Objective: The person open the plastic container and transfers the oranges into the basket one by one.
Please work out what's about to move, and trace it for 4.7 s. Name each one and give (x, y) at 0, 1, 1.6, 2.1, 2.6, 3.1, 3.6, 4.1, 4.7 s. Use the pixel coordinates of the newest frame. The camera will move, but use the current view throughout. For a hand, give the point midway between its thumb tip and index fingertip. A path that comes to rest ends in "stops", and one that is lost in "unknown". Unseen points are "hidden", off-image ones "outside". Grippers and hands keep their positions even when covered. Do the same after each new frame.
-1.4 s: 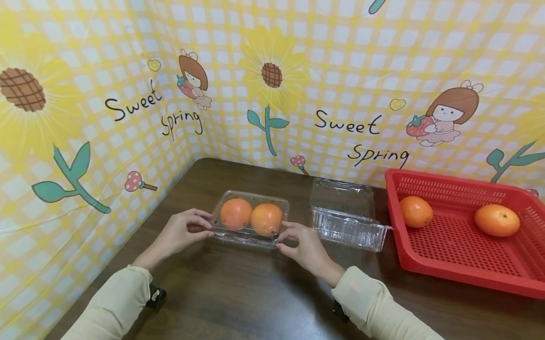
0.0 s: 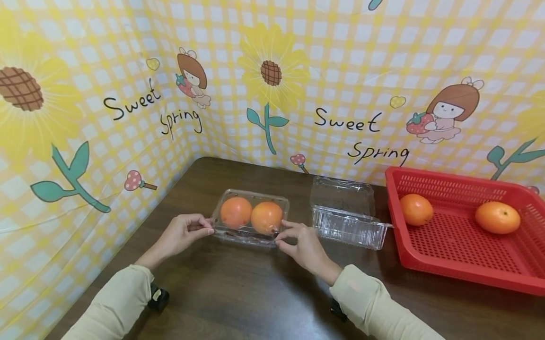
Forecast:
left hand: (205, 230) (205, 230) (204, 229) (204, 227) (204, 227) (203, 222) (202, 212) (204, 192) (210, 171)
right hand: (267, 240) (268, 239) (268, 239) (268, 237) (269, 237) (269, 235) (270, 227) (272, 208) (277, 184)

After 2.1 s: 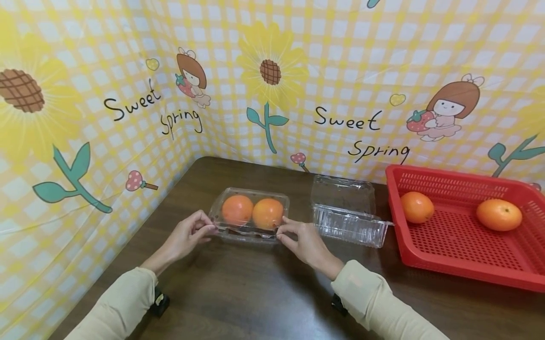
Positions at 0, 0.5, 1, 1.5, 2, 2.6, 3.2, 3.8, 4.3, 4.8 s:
clear plastic clamshell container: (251, 215) (252, 215) (253, 214) (252, 213) (251, 212) (251, 206) (253, 200) (254, 197) stops
left hand: (205, 227) (205, 226) (204, 222) (203, 211) (204, 191) (210, 171) (215, 156) (219, 149) stops
right hand: (269, 236) (270, 236) (269, 234) (271, 226) (272, 207) (277, 183) (282, 164) (285, 158) stops

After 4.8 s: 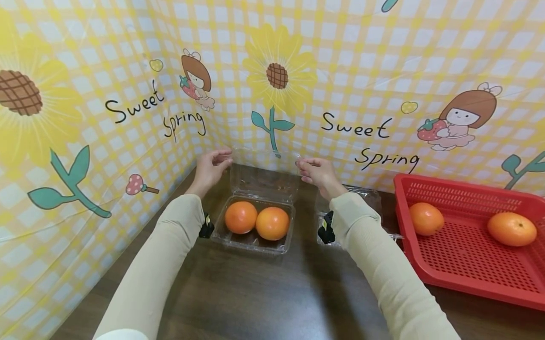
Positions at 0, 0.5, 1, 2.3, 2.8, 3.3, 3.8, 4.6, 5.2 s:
left hand: (224, 156) (226, 160) (226, 164) (225, 171) (223, 173) (215, 179) (215, 193) (217, 210) (218, 216)
right hand: (290, 163) (289, 166) (289, 166) (285, 166) (279, 174) (269, 187) (264, 200) (264, 212) (267, 213)

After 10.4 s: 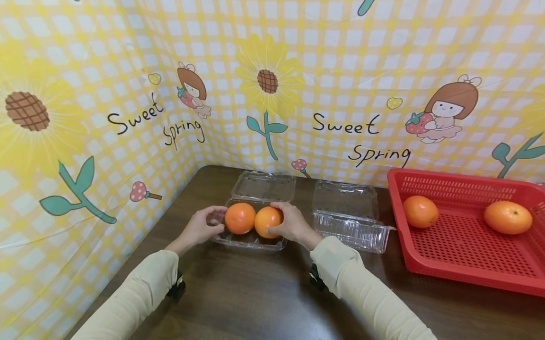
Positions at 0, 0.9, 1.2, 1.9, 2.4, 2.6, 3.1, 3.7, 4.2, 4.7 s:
orange: (269, 222) (269, 223) (269, 223) (269, 223) (268, 222) (268, 222) (265, 221) (262, 222) (276, 207) (307, 188)
right hand: (259, 216) (259, 218) (260, 217) (260, 216) (259, 215) (258, 215) (255, 214) (253, 213) (269, 199) (300, 181)

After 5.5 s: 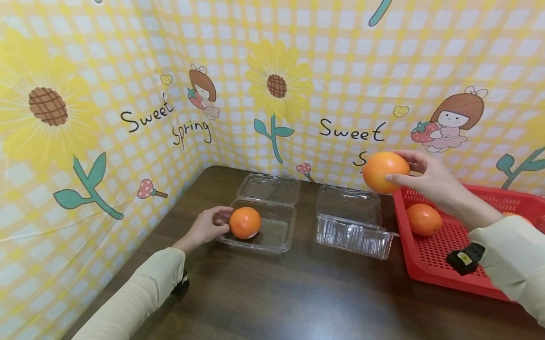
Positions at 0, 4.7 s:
orange: (386, 173) (468, 233)
right hand: (377, 164) (450, 177)

